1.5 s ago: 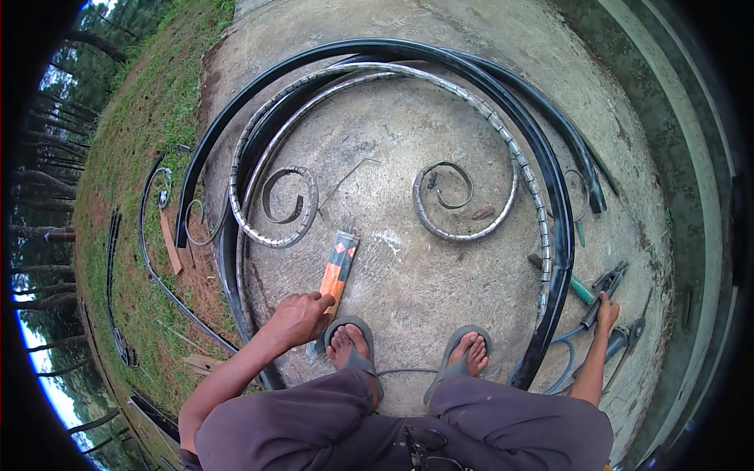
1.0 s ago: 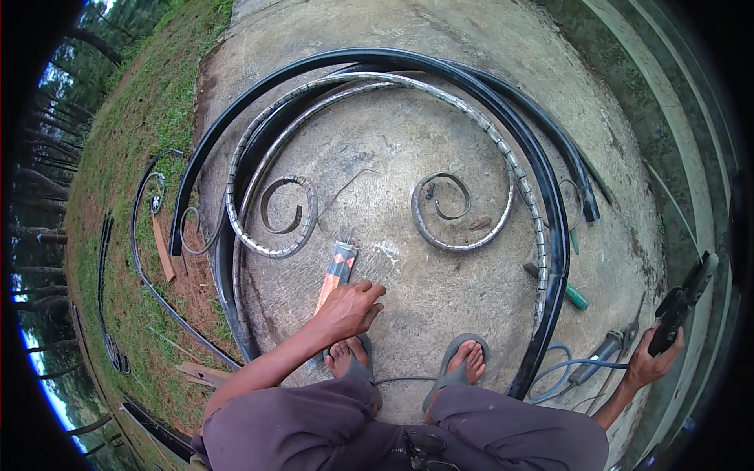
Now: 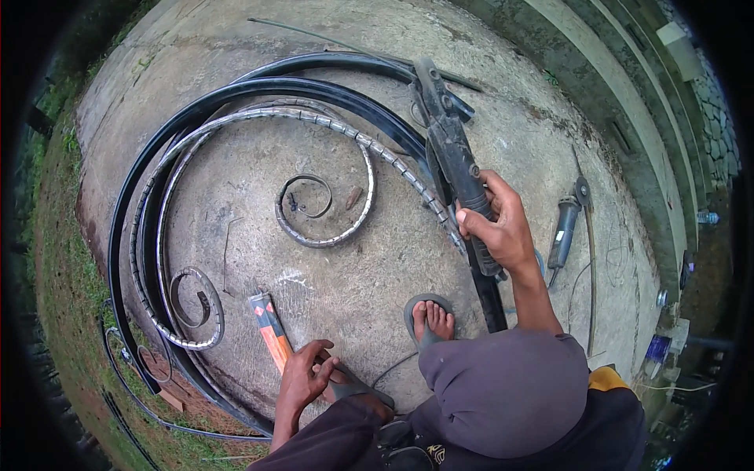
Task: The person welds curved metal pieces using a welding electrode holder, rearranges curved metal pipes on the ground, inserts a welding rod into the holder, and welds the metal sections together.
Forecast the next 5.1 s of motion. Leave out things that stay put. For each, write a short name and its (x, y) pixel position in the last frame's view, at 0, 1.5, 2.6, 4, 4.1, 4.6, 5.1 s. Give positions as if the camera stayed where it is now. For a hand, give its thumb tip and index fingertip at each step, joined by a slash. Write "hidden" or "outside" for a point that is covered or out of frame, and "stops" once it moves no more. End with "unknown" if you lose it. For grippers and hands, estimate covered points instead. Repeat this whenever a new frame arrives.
black welding electrode holder: (457, 165) (528, 191) (546, 195) (355, 243) (360, 234) (359, 272) (293, 346)
curved black pipe frame with silver scrolls: (289, 87) (344, 84) (253, 82) stops
left hand: (338, 361)/(331, 347) (366, 130)/(370, 106) (221, 226)/(226, 188) (294, 326)/(268, 290) (264, 336)/(237, 302) (327, 368)/(306, 338) outside/(166, 437)
right hand: (459, 213)/(463, 184) (461, 232)/(464, 224) (542, 215)/(552, 209) (372, 297)/(363, 266) (376, 287)/(370, 258) (367, 301)/(368, 291) (420, 367)/(373, 314)

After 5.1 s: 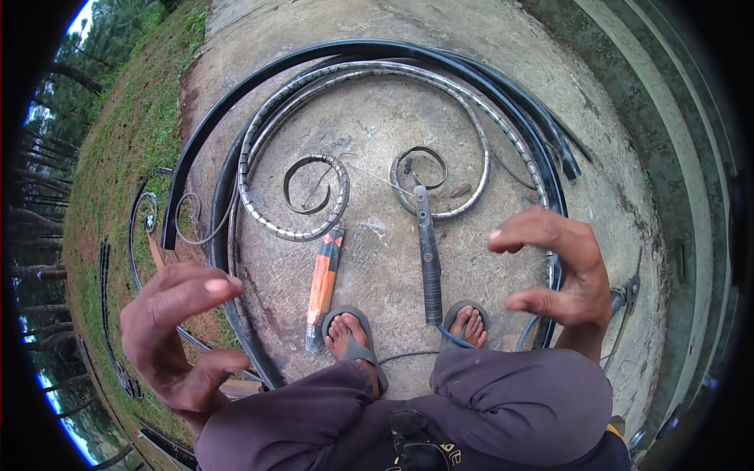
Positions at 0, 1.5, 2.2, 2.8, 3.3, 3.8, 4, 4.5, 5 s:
black welding electrode holder: (428, 253) (428, 253) (428, 253) (428, 253) (428, 253) (428, 253) (428, 253) (426, 258) (617, 228)
left hand: (250, 374)/(205, 268) (360, 305)/(346, 289) (282, 399)/(262, 342) outside unknown
right hand: (503, 322)/(494, 254) (431, 287)/(424, 257) (487, 350)/(501, 298) (565, 449)/(610, 393) (585, 443)/(640, 382) (631, 373)/(682, 293) (474, 203)/(483, 197) (420, 291)/(421, 286) (579, 271)/(586, 266)

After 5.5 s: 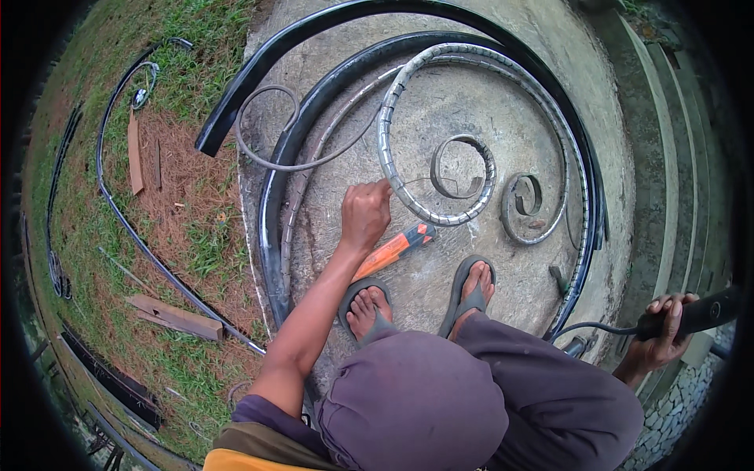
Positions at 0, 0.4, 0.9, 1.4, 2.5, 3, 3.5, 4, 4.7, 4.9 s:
black welding electrode holder: (707, 312) (397, 149) (358, 181) (354, 203) (356, 210) (348, 212) (359, 208) (362, 208) (368, 208) (351, 209)
thin bent metal rod: (418, 179) (378, 175) (304, 171) (204, 172) (184, 186) (202, 167) (187, 182) (198, 183) (210, 181) (201, 178)
left hand: (387, 194)/(388, 188) (309, 259)/(307, 261) (165, 251)/(168, 253) (216, 209)/(217, 212) (202, 215)/(205, 218) (221, 207)/(220, 208) (216, 213)/(217, 215) (226, 214)/(229, 214) (236, 219)/(237, 223) (227, 218)/(228, 223)
right hand: (674, 306)/(686, 289) (494, 219)/(504, 173) (413, 243)/(411, 206) (425, 245)/(422, 215) (420, 243)/(417, 209) (412, 246)/(413, 216) (424, 238)/(425, 214) (428, 236)/(428, 215) (429, 237)/(430, 214) (423, 237)/(421, 210)

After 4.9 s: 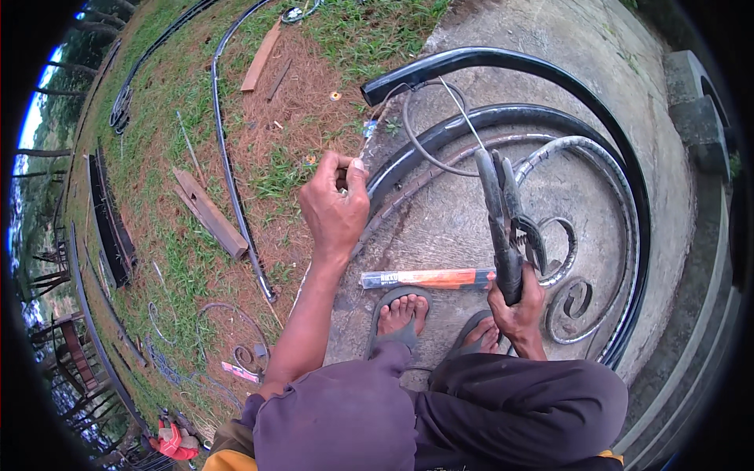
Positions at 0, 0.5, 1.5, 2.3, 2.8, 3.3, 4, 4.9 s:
black welding electrode holder: (503, 226) (497, 222) (484, 226) (483, 222) (482, 222) (480, 217) stops
thin bent metal rod: (378, 118) (396, 111) (392, 115) (392, 117) (389, 118) (389, 124) stops
right hand: (498, 283)/(511, 261) (491, 280)/(503, 256) (484, 281)/(498, 254) (481, 277)/(497, 253) (480, 277)/(496, 254) (479, 276)/(496, 251) stops

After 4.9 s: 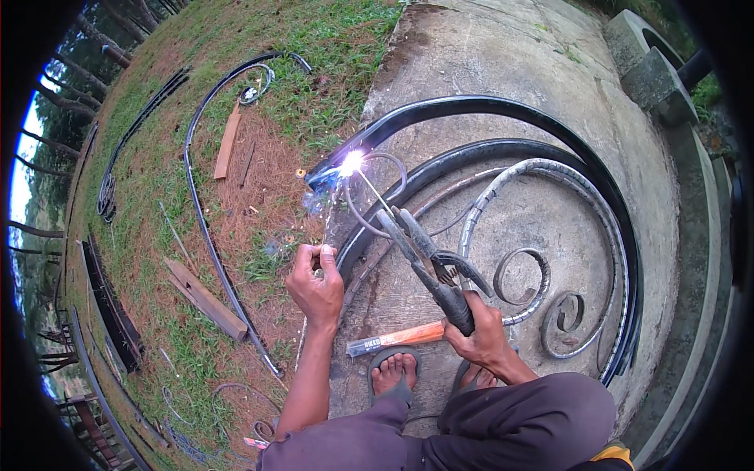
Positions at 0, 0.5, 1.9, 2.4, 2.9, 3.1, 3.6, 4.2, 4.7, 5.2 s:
black welding electrode holder: (431, 271) (428, 269) (424, 267) (422, 268) (421, 265) (421, 270) (530, 305) (530, 307) (523, 312) (523, 310)
thin bent metal rod: (330, 210) (328, 210) (328, 211) (328, 211) (330, 211) (327, 217) (387, 267) (436, 234) stops
left hand: (324, 251)/(326, 252) (323, 251)/(324, 253) (324, 250)/(325, 253) (323, 250)/(324, 253) (325, 251)/(326, 252) (323, 253)/(324, 257) (385, 287)/(382, 290) (423, 269)/(418, 274) stops
right hand: (446, 322)/(454, 295) (445, 320)/(452, 293) (442, 318)/(449, 293) (441, 317)/(448, 293) (441, 315)/(447, 290) (440, 320)/(446, 295) (525, 359)/(540, 334) (528, 357)/(539, 338) (522, 361)/(535, 338) (522, 360)/(536, 338)

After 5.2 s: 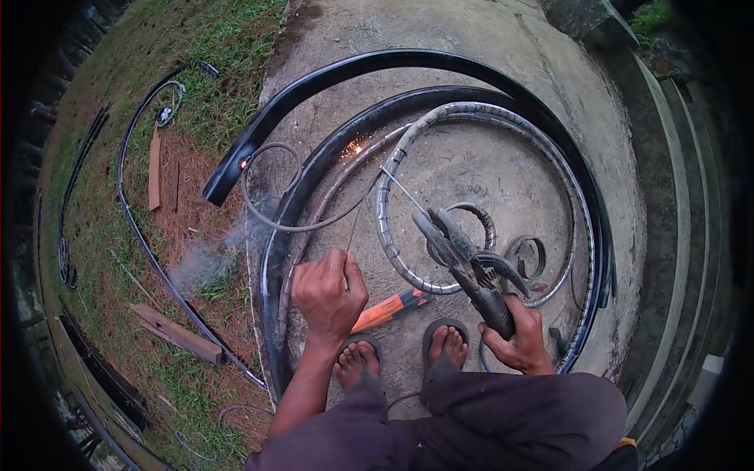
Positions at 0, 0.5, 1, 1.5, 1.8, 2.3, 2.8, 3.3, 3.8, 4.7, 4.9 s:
black welding electrode holder: (471, 273) (469, 275) (466, 274) (465, 274) (466, 273) (463, 273) (455, 273) (460, 273) (488, 302) (526, 326) (511, 333)
thin bent metal rod: (356, 215) (357, 217) (355, 217) (356, 218) (356, 218) (355, 219) (347, 223) (356, 219) (350, 229) (353, 249) (361, 258)
left hand: (348, 256)/(346, 263) (349, 258)/(345, 265) (348, 257)/(345, 264) (349, 256)/(345, 263) (348, 255)/(345, 262) (348, 257)/(345, 262) (343, 259)/(340, 265) (348, 257)/(345, 264) (335, 286)/(331, 290) (319, 290)/(316, 287) (325, 297)/(321, 292)
right hand: (483, 327)/(494, 300) (483, 328)/(492, 298) (483, 326)/(492, 298) (482, 326)/(490, 298) (482, 326)/(491, 298) (482, 325)/(488, 297) (478, 324)/(485, 296) (479, 325)/(486, 296) (492, 349)/(506, 317) (519, 365)/(529, 344) (512, 366)/(521, 347)

